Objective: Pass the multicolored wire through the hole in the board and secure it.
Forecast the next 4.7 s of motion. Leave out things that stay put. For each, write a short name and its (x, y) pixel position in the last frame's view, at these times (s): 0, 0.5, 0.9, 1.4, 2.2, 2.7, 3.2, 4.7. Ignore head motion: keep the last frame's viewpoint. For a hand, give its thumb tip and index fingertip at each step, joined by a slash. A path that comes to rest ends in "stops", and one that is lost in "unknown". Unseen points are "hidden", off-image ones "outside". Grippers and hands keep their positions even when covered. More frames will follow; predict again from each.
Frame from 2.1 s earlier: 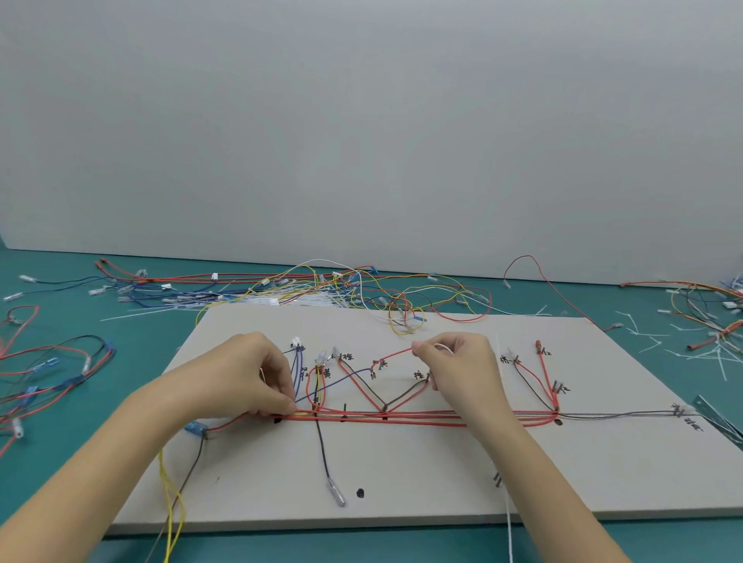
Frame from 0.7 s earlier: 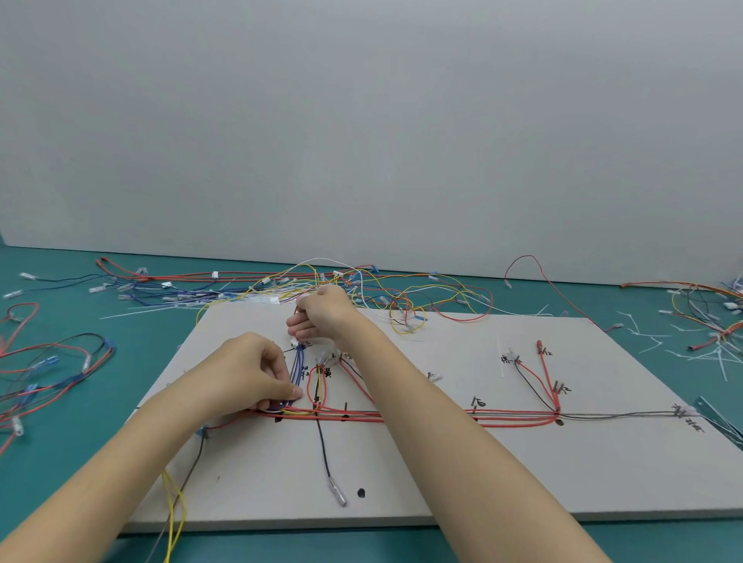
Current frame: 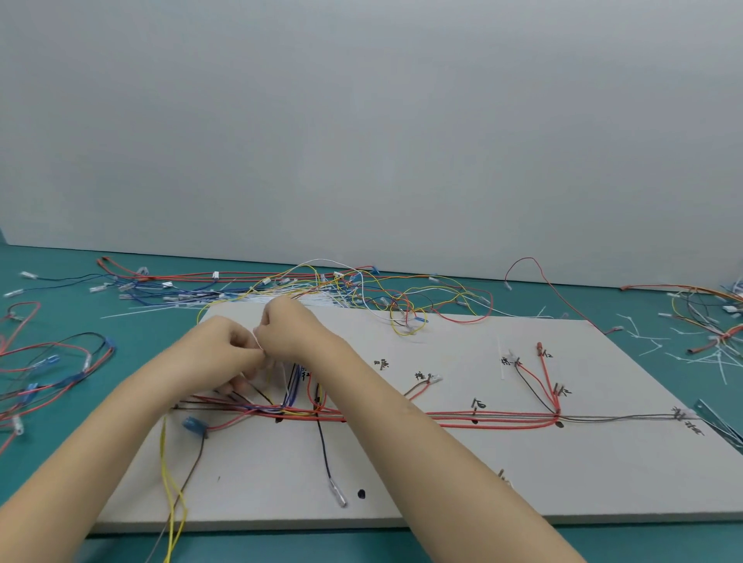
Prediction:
purple, red and white wire: (258, 340) (259, 344) (255, 352) (237, 362) (208, 398) (218, 393) (244, 404) (299, 412)
left hand: (256, 360)/(257, 371) (246, 328)/(252, 336) (262, 339)/(254, 336) (239, 329)/(236, 344) (224, 358)/(230, 364) (215, 357)/(229, 365) (214, 359)/(227, 367) (301, 403)/(299, 400)
right hand: (269, 331)/(268, 338) (266, 333)/(263, 337) (278, 333)/(258, 340) (277, 333)/(252, 343) (271, 334)/(253, 353) (241, 338)/(264, 362) (222, 383)/(226, 397) (328, 421)/(334, 439)

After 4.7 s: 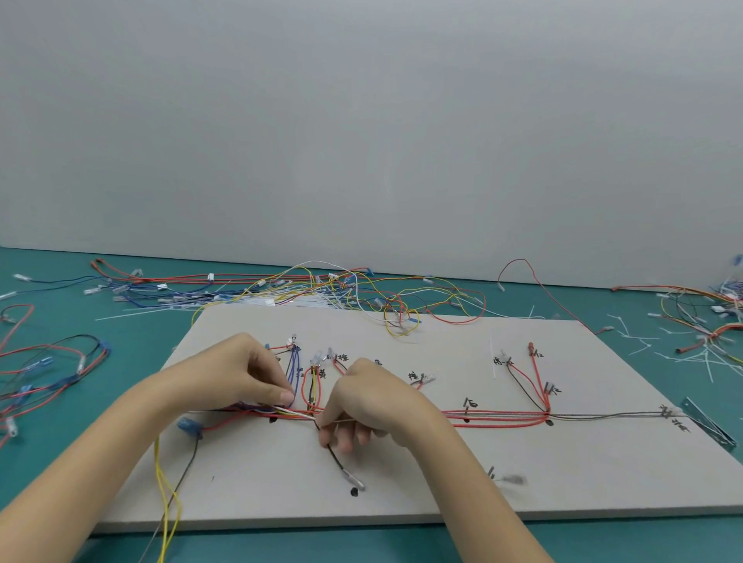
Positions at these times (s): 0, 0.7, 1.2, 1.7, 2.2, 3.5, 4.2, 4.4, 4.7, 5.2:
purple, red and white wire: (293, 412) (322, 413) (348, 414) (350, 414) (358, 414) (246, 387) stops
left hand: (295, 403)/(293, 400) (305, 413)/(301, 404) (303, 401)/(344, 408) (298, 398)/(353, 403) (300, 400)/(354, 415) (319, 411)/(392, 398) stops
right hand: (321, 421)/(327, 438) (359, 411)/(362, 421) (392, 400)/(402, 413) (433, 402)/(433, 411) (444, 390)/(448, 395) (492, 426)/(489, 413) (493, 408)/(484, 398) (496, 414)/(486, 401) (487, 395)/(478, 388) (483, 394)/(470, 389)

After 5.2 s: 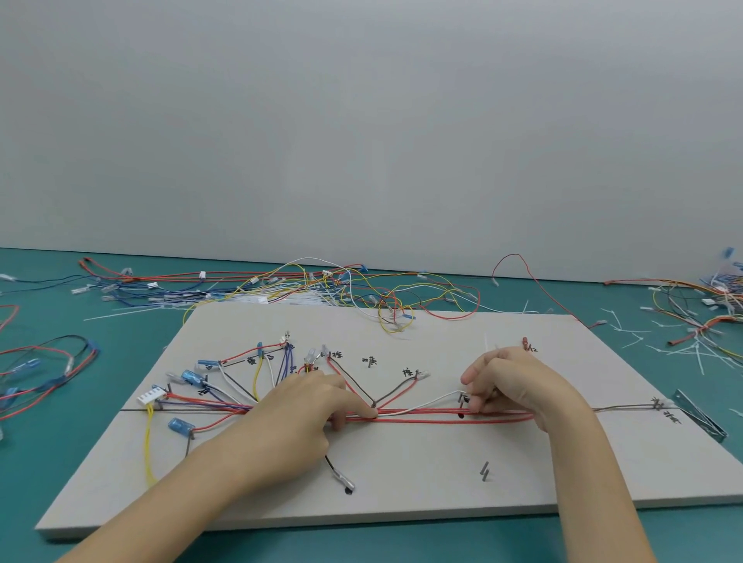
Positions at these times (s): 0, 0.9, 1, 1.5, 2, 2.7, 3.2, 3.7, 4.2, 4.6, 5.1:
right hand: (478, 389)/(464, 384) (483, 396)/(468, 389) (482, 397)/(467, 393) (483, 399)/(468, 392) (473, 391)/(459, 383) (458, 375)/(439, 379) (454, 381)/(451, 389) (464, 394)/(471, 402) (450, 413)/(467, 413) (450, 412)/(470, 411) (450, 411)/(455, 402)

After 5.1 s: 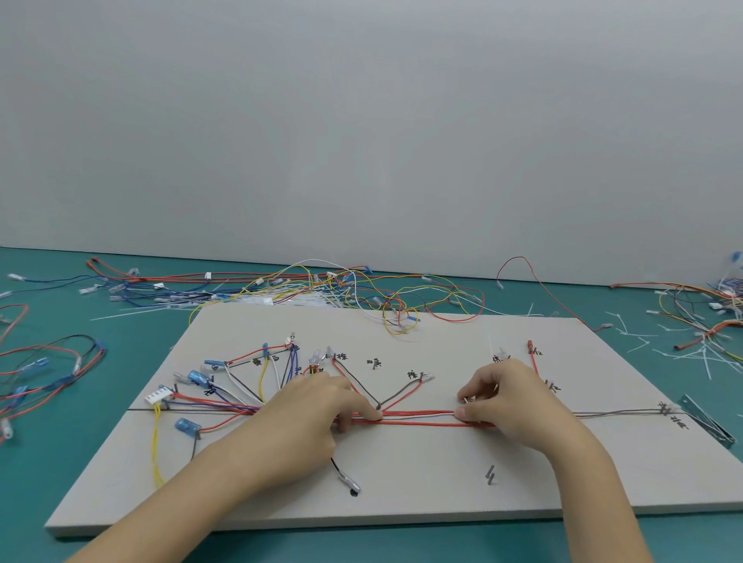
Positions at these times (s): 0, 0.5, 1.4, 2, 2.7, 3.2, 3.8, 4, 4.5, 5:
long yellow wire with middle connector: (154, 457) (154, 457) (154, 457) (154, 457) (154, 457) (165, 507) (258, 494) (372, 461) (379, 476) (448, 361)
short yellow wire: (159, 472) (159, 472) (159, 472) (159, 472) (159, 472) (172, 500) (265, 462) (355, 413) (331, 404) (379, 334)
left hand: (320, 410)/(391, 397) (319, 411)/(388, 401) (317, 412)/(390, 399) (322, 410)/(390, 401) (164, 390)/(196, 394) (144, 429)/(163, 408) (251, 384)/(237, 386) (289, 345)/(277, 358) (279, 332)/(284, 358) (309, 374)/(294, 362)
right hand: (454, 413)/(459, 405) (455, 415)/(457, 401) (458, 415)/(458, 398) (458, 413)/(460, 405) (456, 403)/(441, 387) (457, 388)/(443, 378) (448, 377)/(434, 372) (409, 356)/(402, 365) (344, 428)/(331, 410) (443, 341)/(418, 331)

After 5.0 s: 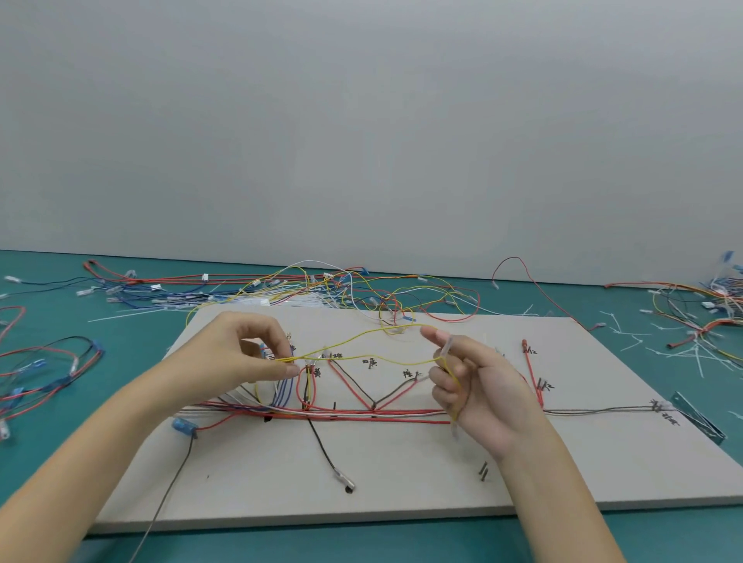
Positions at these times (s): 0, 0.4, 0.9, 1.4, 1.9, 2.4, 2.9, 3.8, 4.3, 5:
long yellow wire with middle connector: (441, 359) (437, 413) (317, 481) (360, 495) (344, 438) (320, 393) (314, 432) (417, 349) (420, 352) (420, 343)
short yellow wire: (371, 332) (376, 342) (336, 331) (345, 314) (304, 484) (270, 561) (207, 526) (207, 526) (207, 526) (187, 521)
left hand: (305, 373)/(289, 362) (292, 386)/(278, 380) (244, 337)/(238, 347) (263, 369)/(277, 361) (250, 327)/(270, 315) (220, 288)/(239, 274) (223, 301)/(239, 290) (245, 417)/(227, 424) (170, 431)/(195, 415) (151, 436)/(176, 415)
right hand: (437, 340)/(413, 330) (448, 335)/(431, 334) (461, 338)/(447, 342) (485, 323)/(456, 319) (447, 360)/(424, 377) (388, 399)/(379, 458) (345, 433)/(342, 433) (465, 315)/(482, 338) (468, 316)/(480, 334) (472, 316)/(486, 332)

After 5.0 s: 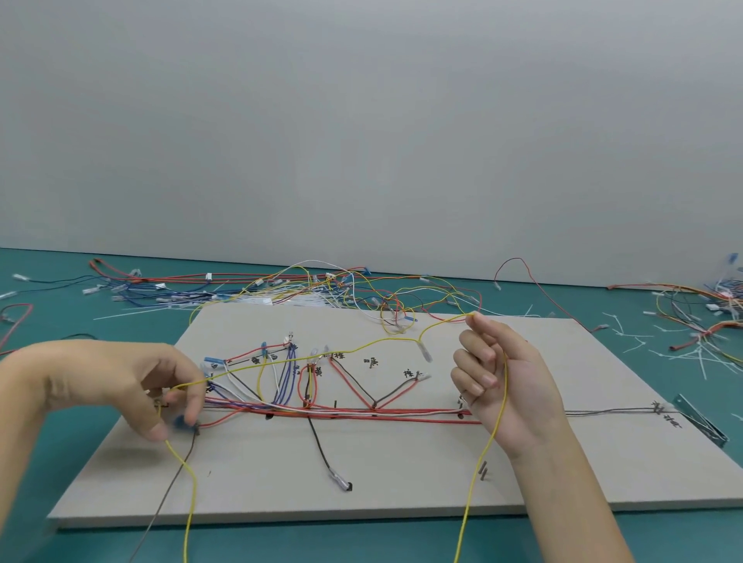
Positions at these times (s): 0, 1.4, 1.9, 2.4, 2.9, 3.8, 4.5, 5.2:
long yellow wire with middle connector: (420, 342) (437, 422) (426, 469) (433, 437) (429, 427) (430, 411) (423, 398) (420, 398)
short yellow wire: (189, 517) (326, 450) (156, 262) (200, 354) (272, 505) stops
left hand: (155, 432)/(180, 412) (249, 381)/(276, 343) (179, 250)/(178, 275) unknown
right hand: (472, 316)/(486, 332) (443, 336)/(445, 339) (384, 407)/(396, 408) (407, 369)/(408, 372) (422, 354)/(421, 357) (459, 356)/(455, 360) (456, 358)/(455, 359) (451, 357)/(448, 359)

